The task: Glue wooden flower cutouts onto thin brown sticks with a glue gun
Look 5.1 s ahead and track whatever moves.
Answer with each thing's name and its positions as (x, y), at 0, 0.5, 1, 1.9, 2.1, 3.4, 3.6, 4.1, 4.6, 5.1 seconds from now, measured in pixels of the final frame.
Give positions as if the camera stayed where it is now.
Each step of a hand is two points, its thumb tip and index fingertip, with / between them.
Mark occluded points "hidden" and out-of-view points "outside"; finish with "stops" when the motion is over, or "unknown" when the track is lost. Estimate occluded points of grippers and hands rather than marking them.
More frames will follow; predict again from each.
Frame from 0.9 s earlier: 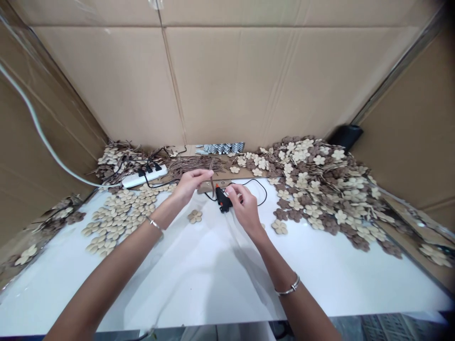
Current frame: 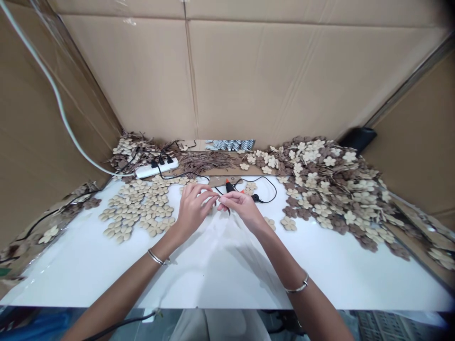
thin brown stick: (222, 200) (218, 203) (217, 208) (208, 205) (208, 205) (208, 209) (209, 209) (215, 214) stops
left hand: (216, 197)/(218, 196) (214, 197)/(216, 202) (213, 197)/(212, 202) (204, 192)/(204, 198) (202, 191)/(203, 197) (204, 193)/(207, 201) (206, 195)/(207, 203) (209, 197)/(210, 204) (209, 199)/(208, 206) (207, 198)/(206, 204)
right hand: (222, 199)/(220, 201) (219, 199)/(218, 202) (216, 201)/(216, 205) (213, 205)/(208, 212) (213, 205)/(208, 212) (212, 206)/(207, 212) (214, 203)/(212, 205) (212, 205)/(210, 212) stops

